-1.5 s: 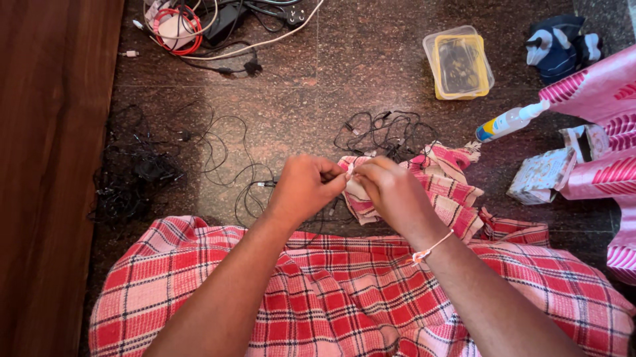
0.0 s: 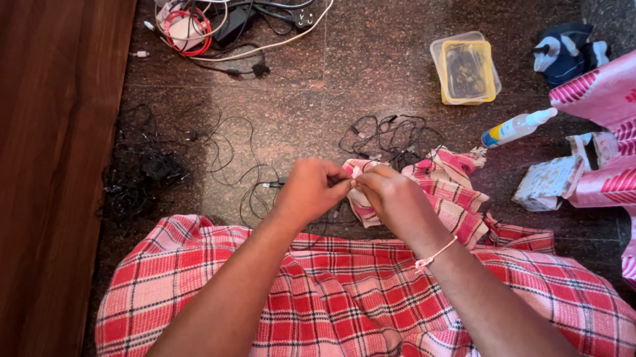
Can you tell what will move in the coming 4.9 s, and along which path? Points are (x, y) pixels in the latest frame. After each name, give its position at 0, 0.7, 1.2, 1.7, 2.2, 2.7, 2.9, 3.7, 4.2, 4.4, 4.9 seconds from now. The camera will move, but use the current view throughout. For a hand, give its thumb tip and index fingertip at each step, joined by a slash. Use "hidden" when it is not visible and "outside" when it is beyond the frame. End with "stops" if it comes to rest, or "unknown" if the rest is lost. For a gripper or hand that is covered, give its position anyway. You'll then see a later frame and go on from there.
pink and cream striped cloth: (441, 197) (439, 199) (438, 197) (437, 197) (439, 196) (440, 194) (438, 194) (438, 194) (436, 190) (418, 203) (441, 201)
left hand: (350, 183)/(350, 177) (347, 186)/(346, 180) (347, 184)/(345, 179) (346, 183)/(345, 178) (341, 178)/(340, 175) (334, 170)/(333, 170) (337, 170)/(337, 169) (344, 179)/(337, 179) (338, 175)/(332, 175) (339, 171)/(332, 173) (345, 178)/(342, 178)
right hand: (361, 189)/(360, 180) (357, 191)/(354, 183) (363, 185)/(360, 180) (358, 187)/(356, 180) (366, 176)/(366, 168) (381, 175)/(382, 159) (368, 179)/(368, 166) (364, 177)/(368, 161) (350, 213)/(346, 212) (365, 275)/(348, 275) (362, 175)/(359, 166)

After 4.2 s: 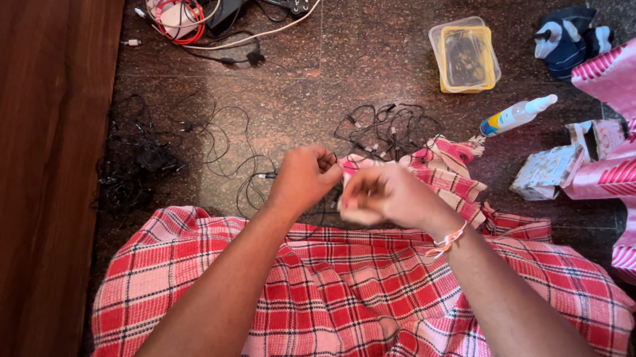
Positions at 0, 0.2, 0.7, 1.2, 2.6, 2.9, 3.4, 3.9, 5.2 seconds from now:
pink and cream striped cloth: (437, 180) (419, 194) (443, 192) stops
right hand: (349, 204)/(346, 203) (364, 266)/(348, 266) (363, 165)/(359, 156) (358, 174)/(359, 165) (360, 175)/(363, 169) (365, 173)/(366, 166) (358, 176)/(359, 170) (357, 179)/(357, 173) (362, 172)/(364, 167)

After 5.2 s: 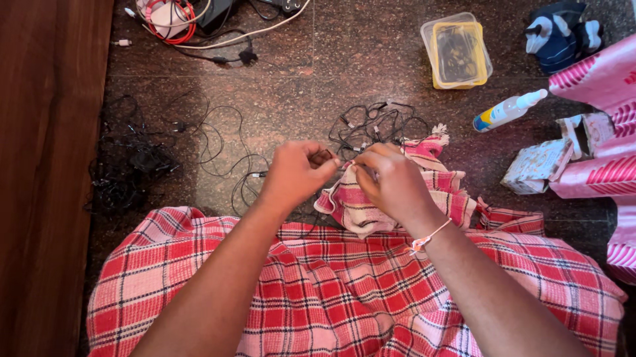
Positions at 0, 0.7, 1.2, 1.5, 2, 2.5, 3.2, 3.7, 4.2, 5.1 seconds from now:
pink and cream striped cloth: (433, 188) (432, 187) (433, 188) (431, 188) (434, 188) (379, 190) (431, 188) stops
left hand: (337, 161)/(329, 161) (340, 168)/(335, 169) (340, 167)/(333, 168) (340, 167)/(335, 169) (336, 162)/(330, 165) (327, 157)/(322, 159) (333, 153)/(333, 158) (331, 150)/(334, 154) (345, 165)/(347, 152) (340, 164)/(339, 158)
right hand: (356, 170)/(358, 165) (351, 173)/(354, 167) (353, 174)/(354, 167) (349, 175)/(350, 167) (360, 164)/(358, 158) (370, 152)/(374, 147) (359, 169)/(353, 153) (357, 167)/(358, 160) (356, 168)/(358, 163) (351, 172)/(355, 168)

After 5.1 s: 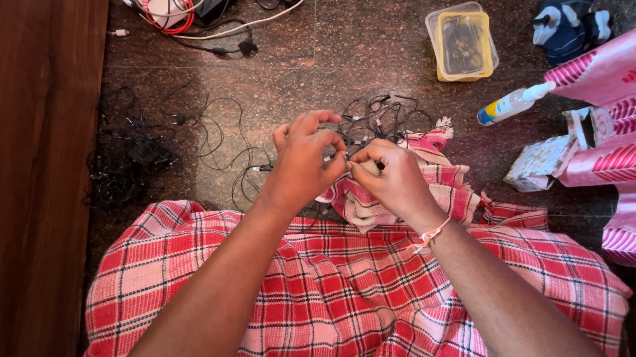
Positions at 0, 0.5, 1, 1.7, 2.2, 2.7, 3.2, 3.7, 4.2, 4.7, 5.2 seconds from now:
left hand: (341, 158)/(340, 152) (341, 157)/(338, 148) (341, 149)/(345, 134) (348, 157)/(348, 152) (343, 156)/(341, 154) (345, 160)/(347, 151) (345, 156)/(344, 155) (346, 156)/(348, 152) (349, 161)/(347, 156) (346, 166)/(341, 164) (345, 167)/(340, 166)
right hand: (352, 167)/(356, 162) (358, 164)/(363, 160) (360, 164)/(364, 160) (357, 164)/(363, 158) (359, 162)/(364, 157) (360, 160)/(362, 164) (358, 160)/(362, 165) (363, 158)/(358, 166) (358, 162)/(359, 166) (356, 164)/(362, 162) (355, 168)/(361, 163)

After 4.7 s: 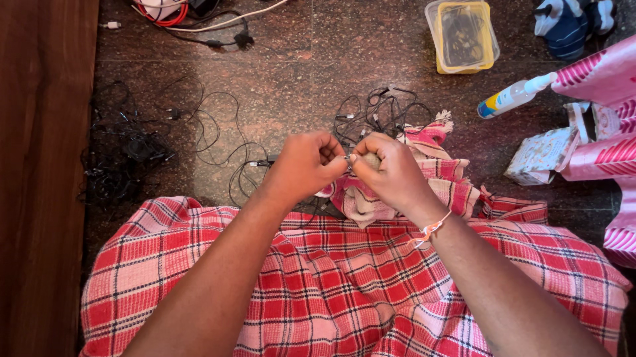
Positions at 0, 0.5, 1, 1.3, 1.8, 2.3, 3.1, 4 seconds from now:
left hand: (343, 162)/(339, 159) (343, 163)/(338, 162) (343, 162)/(339, 161) (342, 161)/(335, 162) (332, 158)/(327, 159) (331, 155)/(326, 155) (343, 160)/(344, 146) (332, 150)/(334, 136)
right hand: (354, 160)/(359, 157) (353, 163)/(359, 159) (353, 163)/(359, 159) (356, 161)/(362, 157) (366, 149)/(371, 148) (371, 147)/(375, 146) (373, 146)/(375, 143) (376, 141)/(366, 130)

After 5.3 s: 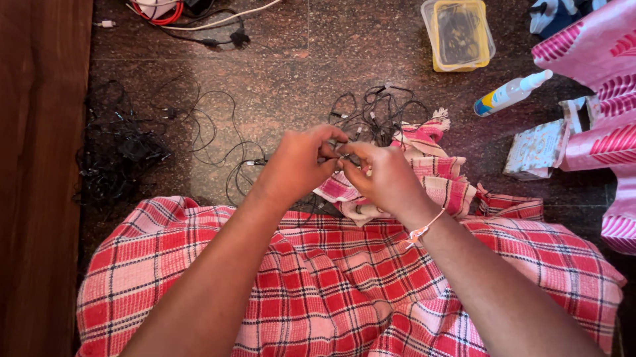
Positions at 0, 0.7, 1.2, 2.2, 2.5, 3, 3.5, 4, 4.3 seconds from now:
left hand: (335, 163)/(343, 139) (340, 166)/(352, 142) (338, 167)/(349, 144) (340, 162)/(348, 149) (330, 156)/(333, 149) (331, 149)/(331, 144) (336, 156)/(337, 150) (337, 152)/(337, 145) (342, 156)/(342, 150)
right hand: (343, 165)/(341, 150) (347, 166)/(352, 158) (347, 169)/(353, 161) (347, 164)/(351, 156) (354, 147)/(366, 139) (364, 163)/(355, 148) (345, 154)/(346, 143) (353, 163)/(355, 158) (353, 164)/(357, 158)

